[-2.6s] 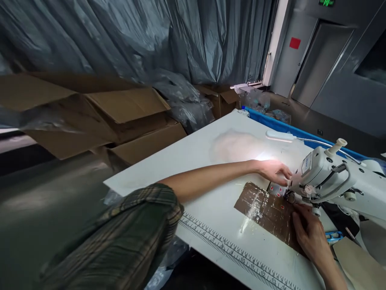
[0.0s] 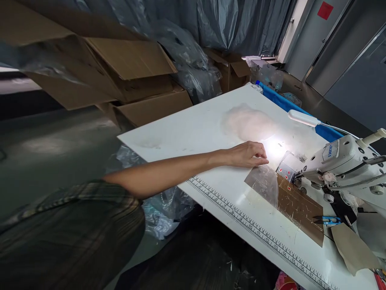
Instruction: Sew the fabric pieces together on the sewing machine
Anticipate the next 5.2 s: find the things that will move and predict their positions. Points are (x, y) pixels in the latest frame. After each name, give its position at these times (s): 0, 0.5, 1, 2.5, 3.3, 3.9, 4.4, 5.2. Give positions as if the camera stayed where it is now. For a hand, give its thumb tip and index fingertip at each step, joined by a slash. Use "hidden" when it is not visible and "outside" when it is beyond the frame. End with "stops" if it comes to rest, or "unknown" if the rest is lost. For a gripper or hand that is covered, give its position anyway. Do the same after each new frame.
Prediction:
sheer pale pink fabric piece: (265, 179) (267, 178) (256, 276) (275, 199) (269, 182) (275, 189) (275, 187) (276, 191)
left hand: (267, 162)/(263, 163) (268, 160)/(266, 162) (294, 270)/(311, 270) (282, 191)/(277, 191) (289, 174)/(282, 173) (277, 199)/(275, 198) (281, 195)/(274, 196) (284, 198)/(278, 198)

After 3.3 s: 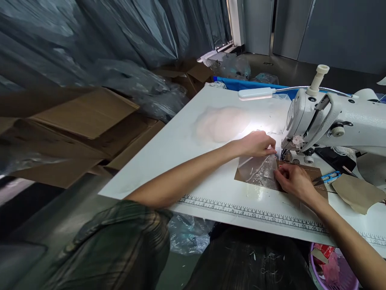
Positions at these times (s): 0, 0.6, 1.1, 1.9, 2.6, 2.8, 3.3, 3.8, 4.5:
sheer pale pink fabric piece: (259, 168) (267, 171) (267, 170) (269, 173) (269, 171) (269, 170) (267, 167) stops
left hand: (276, 152)/(270, 153) (270, 180)/(270, 179) (273, 175)/(269, 178) (276, 176)/(273, 178) (276, 176)/(273, 177) (275, 176)/(273, 178) (275, 176)/(274, 162) (273, 173)/(270, 167) (275, 172)/(274, 164)
right hand: (275, 172)/(278, 179) (281, 169)/(277, 164) (287, 171)/(277, 163) (286, 174)/(277, 166) (296, 169)/(285, 164) (290, 178)/(277, 173) (288, 180)/(276, 175) stops

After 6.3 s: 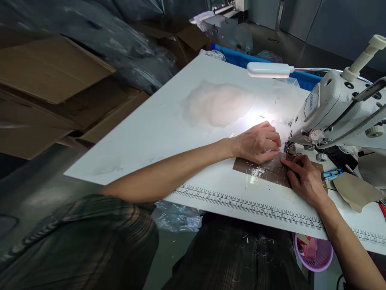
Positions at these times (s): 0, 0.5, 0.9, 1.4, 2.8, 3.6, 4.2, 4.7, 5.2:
sheer pale pink fabric piece: (269, 151) (270, 154) (271, 154) (271, 154) (271, 150) (273, 145) (275, 139) (279, 120) hidden
left hand: (278, 152)/(275, 153) (274, 164)/(275, 167) (276, 164)/(275, 170) (273, 169)/(276, 169) (273, 167)/(278, 163) (276, 167)/(279, 151) (283, 150)/(284, 141) (283, 132)/(289, 129) (228, 110)/(226, 105)
right hand: (289, 168)/(280, 160) (290, 168)/(280, 160) (290, 168)/(280, 160) (290, 168)/(280, 159) (289, 166)/(281, 157) (297, 157)/(291, 158) (305, 180)/(304, 168) (302, 182)/(298, 172) (300, 182)/(298, 172)

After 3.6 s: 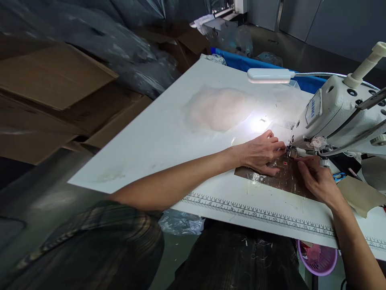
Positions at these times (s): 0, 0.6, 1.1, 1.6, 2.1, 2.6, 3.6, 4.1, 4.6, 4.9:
sheer pale pink fabric piece: (274, 149) (277, 142) (280, 123) hidden hidden hidden hidden hidden hidden hidden
sheer pale pink fabric piece: hidden hidden hidden (216, 113) (243, 136) (257, 158) (273, 172) (266, 168) (267, 164) (266, 169)
left hand: (278, 171)/(281, 155) (285, 154)/(285, 145) (284, 135)/(290, 132) (229, 114)/(227, 109) (248, 136)/(247, 143) (260, 139)/(259, 133) (274, 166)/(274, 169) (273, 145)/(277, 143) (281, 123)/(289, 125) (272, 172)/(282, 169)
right hand: (299, 161)/(293, 161) (308, 185)/(306, 172) (304, 186)/(300, 176) (302, 186)/(300, 175) (302, 186)/(301, 175) (293, 190)/(287, 178) (283, 198)/(281, 176) (283, 173)/(280, 169) (287, 160)/(285, 165) (284, 171)/(283, 167)

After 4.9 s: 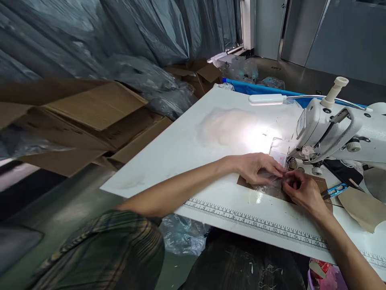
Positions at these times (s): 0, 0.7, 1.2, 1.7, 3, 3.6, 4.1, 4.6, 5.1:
sheer pale pink fabric piece: (267, 179) (272, 179) (268, 177) (271, 175) (270, 177) (268, 176) (271, 173) (272, 172) (272, 169)
left hand: (272, 181)/(282, 179) (280, 196)/(285, 174) (280, 177)/(286, 172) (280, 177)/(277, 181) (279, 178)/(278, 181) (279, 178)/(278, 181) (280, 169)/(278, 170) (282, 174)/(283, 167) (282, 170)/(286, 165)
right hand: (284, 181)/(284, 177) (289, 179)/(289, 178) (286, 182)/(282, 179) (294, 175)/(286, 169) (290, 179)/(282, 173) (292, 186)/(280, 180) (291, 187)/(280, 180) (291, 187)/(281, 180) (290, 185)/(282, 176)

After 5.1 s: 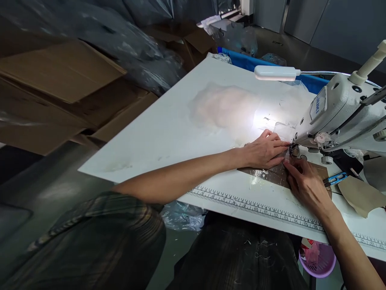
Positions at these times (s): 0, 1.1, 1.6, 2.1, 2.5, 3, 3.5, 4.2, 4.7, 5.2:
sheer pale pink fabric piece: (273, 156) (272, 157) (272, 158) (274, 157) (275, 155) (274, 157) (273, 158) (274, 155) (275, 151) (275, 148)
left hand: (283, 157)/(287, 152) (281, 166)/(281, 168) (281, 168)/(279, 167) (283, 163)/(284, 165) (285, 163)/(285, 165) (284, 164)/(280, 166) (278, 170)/(279, 170) (278, 172)/(281, 168) (279, 170)/(281, 163) (281, 170)/(282, 154)
right hand: (291, 173)/(282, 163) (292, 169)/(284, 161) (294, 169)/(285, 160) (293, 168)/(284, 160) (296, 167)/(286, 158) (295, 169)/(285, 158) (295, 169)/(285, 159) (292, 167)/(286, 156) (293, 166)/(287, 156) (297, 165)/(290, 158)

